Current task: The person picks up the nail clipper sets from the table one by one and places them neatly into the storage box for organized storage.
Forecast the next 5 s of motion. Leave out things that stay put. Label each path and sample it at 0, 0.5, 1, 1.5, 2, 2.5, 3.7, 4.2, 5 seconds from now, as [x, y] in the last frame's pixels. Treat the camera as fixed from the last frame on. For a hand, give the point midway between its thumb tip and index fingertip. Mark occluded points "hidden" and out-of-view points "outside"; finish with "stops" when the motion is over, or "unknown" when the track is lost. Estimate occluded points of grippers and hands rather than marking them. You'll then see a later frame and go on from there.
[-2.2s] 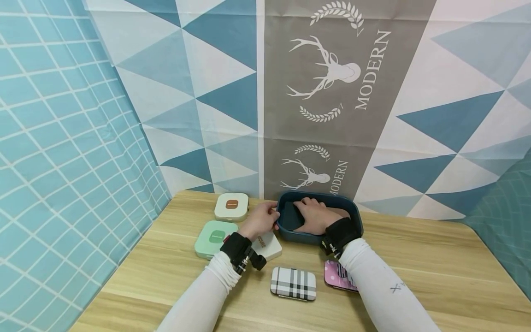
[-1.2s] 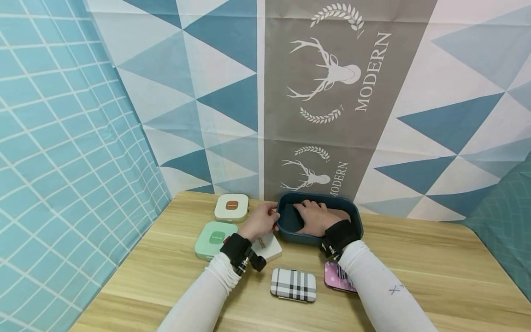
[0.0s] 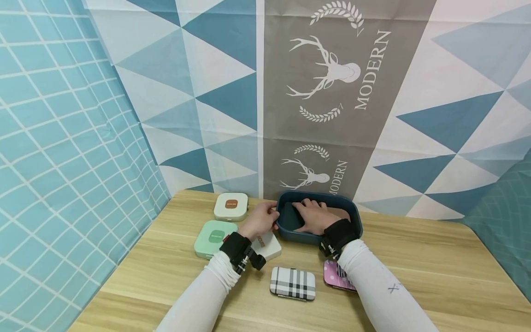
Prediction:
right hand: [287, 219] [288, 219] [287, 218] [291, 209] [301, 200] [317, 195] [348, 199] [356, 205] [358, 215]

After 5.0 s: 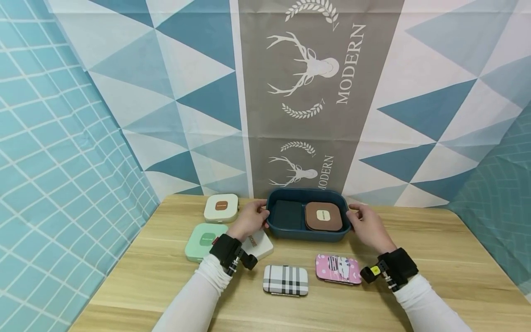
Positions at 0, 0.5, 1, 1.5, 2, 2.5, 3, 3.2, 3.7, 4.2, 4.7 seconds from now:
left hand: [263, 206] [263, 206] [263, 206] [263, 206] [260, 201] [258, 200] [247, 208] [239, 213] [222, 227] [214, 242] [212, 246]

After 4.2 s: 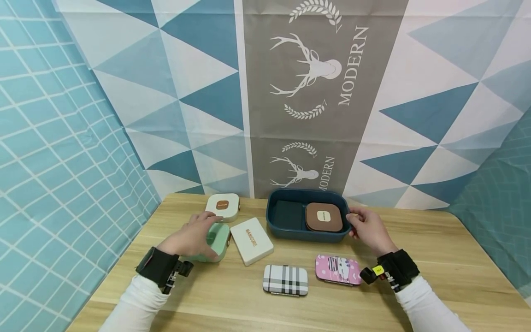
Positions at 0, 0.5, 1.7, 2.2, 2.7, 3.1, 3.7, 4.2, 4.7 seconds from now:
mint green nail clipper case: [210, 242] [210, 242] [211, 241] [210, 239] [211, 237] [212, 235] [216, 230] [223, 225] [232, 219]
left hand: [215, 240] [213, 245] [211, 245] [210, 243] [209, 240] [211, 238] [214, 232] [221, 226] [229, 221]

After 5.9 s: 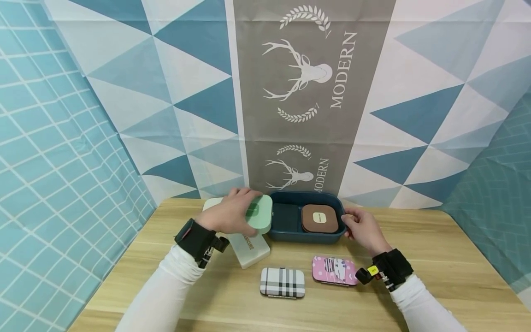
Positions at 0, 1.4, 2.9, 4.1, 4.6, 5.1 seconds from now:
mint green nail clipper case: [255, 211] [286, 205] [318, 201] [324, 209] stops
left hand: [254, 214] [287, 206] [319, 203] [324, 210] stops

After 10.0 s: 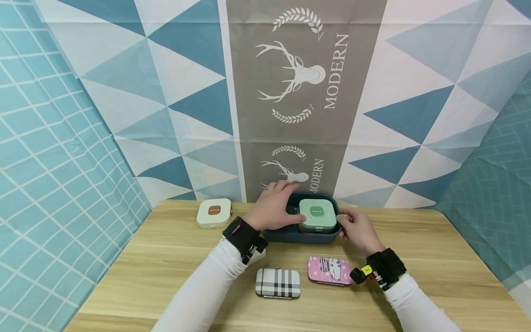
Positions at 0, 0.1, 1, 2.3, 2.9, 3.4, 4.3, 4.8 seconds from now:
left hand: [298, 202] [296, 202] [271, 208] [247, 232] [244, 238] [245, 242] stops

